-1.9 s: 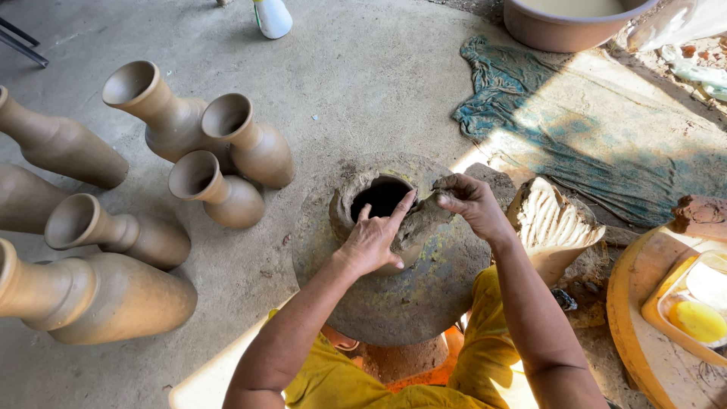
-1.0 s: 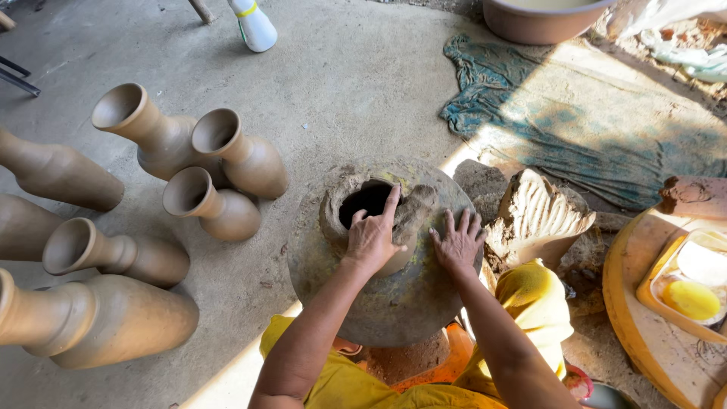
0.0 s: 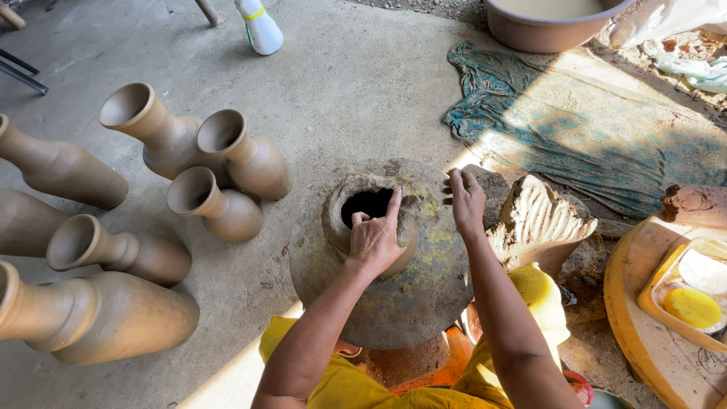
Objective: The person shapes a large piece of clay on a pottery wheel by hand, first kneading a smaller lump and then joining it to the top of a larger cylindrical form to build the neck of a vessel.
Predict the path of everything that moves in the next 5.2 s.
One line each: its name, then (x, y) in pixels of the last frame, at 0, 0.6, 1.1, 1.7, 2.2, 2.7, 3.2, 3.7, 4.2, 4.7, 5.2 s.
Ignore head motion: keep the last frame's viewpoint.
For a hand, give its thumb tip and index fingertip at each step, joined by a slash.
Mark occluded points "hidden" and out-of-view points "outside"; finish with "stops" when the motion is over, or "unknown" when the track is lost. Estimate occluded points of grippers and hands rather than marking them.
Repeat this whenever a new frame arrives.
left hand: (409, 243)/(392, 187) (401, 247)/(390, 188) (405, 254)/(392, 185) (404, 252)/(392, 185) (401, 259)/(394, 188) (403, 265)/(391, 189) (399, 267)/(395, 186) (403, 261)/(397, 185) (417, 248)/(396, 181) (378, 260)/(366, 217) (398, 235)/(375, 237)
right hand: (451, 173)/(443, 177) (429, 236)/(448, 223) (437, 218)/(457, 210) (434, 240)/(456, 228) (441, 222)/(463, 213) (441, 235)/(463, 222) (445, 222)/(469, 211) (446, 235)/(470, 221) (438, 235)/(466, 217) (417, 213)/(418, 211) (416, 230)/(419, 233)

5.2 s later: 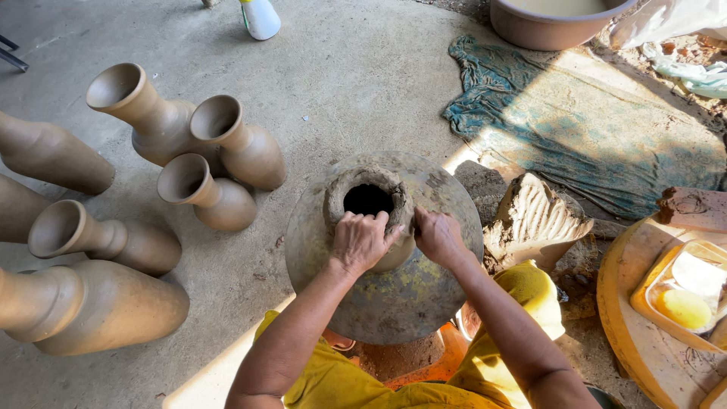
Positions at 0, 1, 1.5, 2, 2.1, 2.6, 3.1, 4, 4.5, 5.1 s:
left hand: (402, 228)/(379, 230) (402, 237)/(378, 229) (423, 209)/(395, 214) (384, 249)/(371, 217) (387, 250)/(367, 229) (411, 225)/(389, 224) (396, 225)/(373, 214) (401, 220)/(382, 217) (419, 213)/(386, 221) (347, 199)/(328, 181)
right hand: (418, 224)/(422, 227) (422, 197)/(416, 192) (392, 275)/(402, 275) (430, 213)/(429, 205) (429, 200)/(421, 186) (416, 238)/(421, 225) (413, 277)/(396, 279) (412, 248)/(418, 229) (387, 270)/(397, 248) (418, 241)/(410, 197)

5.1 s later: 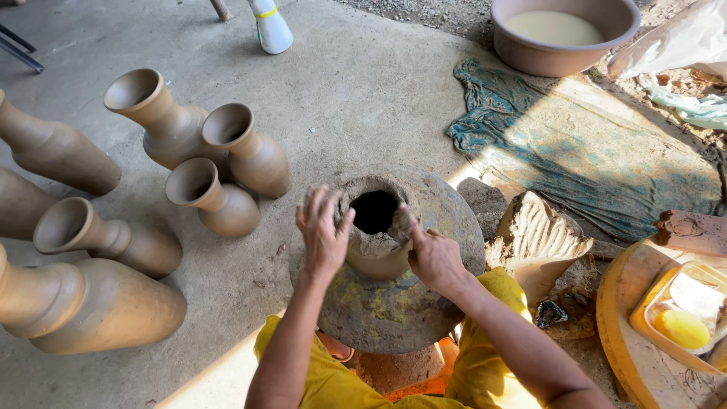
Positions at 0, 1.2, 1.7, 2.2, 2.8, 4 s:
left hand: (352, 206)/(335, 188) (398, 258)/(385, 225) (333, 234)/(300, 206) (329, 198)/(333, 177) (346, 181)/(353, 164) (327, 242)/(326, 208)
right hand: (419, 250)/(413, 207) (488, 233)/(495, 208) (565, 244)/(571, 229) (417, 195)/(413, 176) (420, 180)/(405, 170) (342, 217)/(346, 219)

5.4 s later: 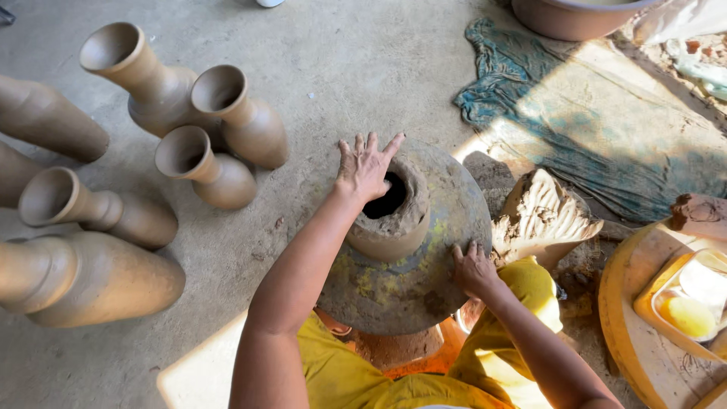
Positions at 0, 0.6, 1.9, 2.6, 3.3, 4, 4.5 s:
left hand: (385, 192)/(395, 137) (389, 170)/(389, 109) (389, 168)/(414, 131) (390, 160)/(417, 128) (389, 153)/(406, 123) (381, 180)/(399, 134) (383, 179)/(392, 120)
right hand: (448, 277)/(457, 247) (430, 308)/(448, 292) (439, 257)/(449, 241) (445, 249)/(455, 232) (438, 262)/(452, 250) (440, 264)/(451, 256) (441, 262)/(454, 256)

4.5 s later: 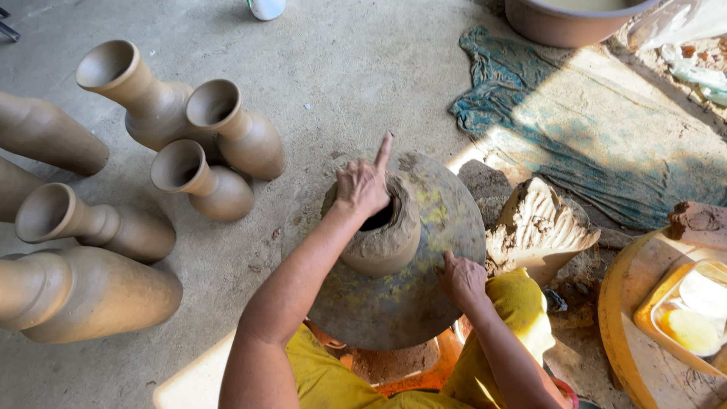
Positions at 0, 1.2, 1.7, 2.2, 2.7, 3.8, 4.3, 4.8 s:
left hand: (376, 189)/(383, 130) (387, 173)/(403, 132) (384, 175)/(404, 140) (377, 183)/(393, 140) (377, 188)/(391, 129) (378, 175)/(406, 135) (372, 173)/(392, 132) (369, 181)/(379, 138)
right hand: (438, 270)/(451, 264) (453, 261)/(455, 227) (438, 263)/(446, 228) (437, 264)/(450, 239) (437, 267)/(449, 255) (434, 263)/(445, 240) (428, 268)/(442, 261) (435, 264)/(446, 247)

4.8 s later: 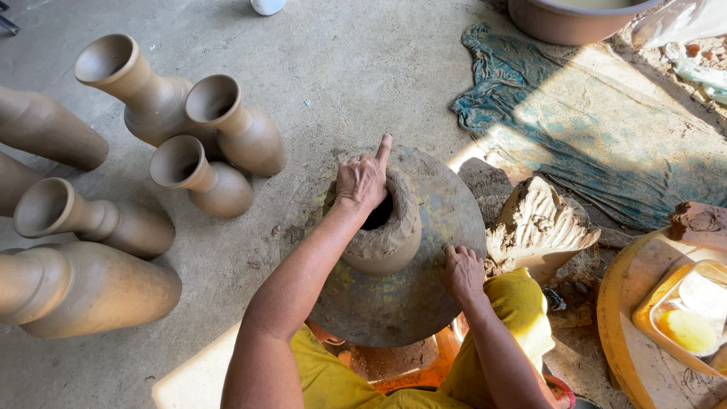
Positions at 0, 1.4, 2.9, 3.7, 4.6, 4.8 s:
left hand: (371, 178)/(382, 134) (373, 174)/(389, 135) (332, 176)/(315, 142) (300, 200)/(295, 179) (338, 302)/(319, 323) (312, 296)/(308, 307)
right hand: (437, 262)/(448, 246) (432, 264)/(447, 257) (437, 239)/(447, 225) (427, 172)/(416, 165) (416, 187)/(417, 182) (417, 186)/(418, 181)

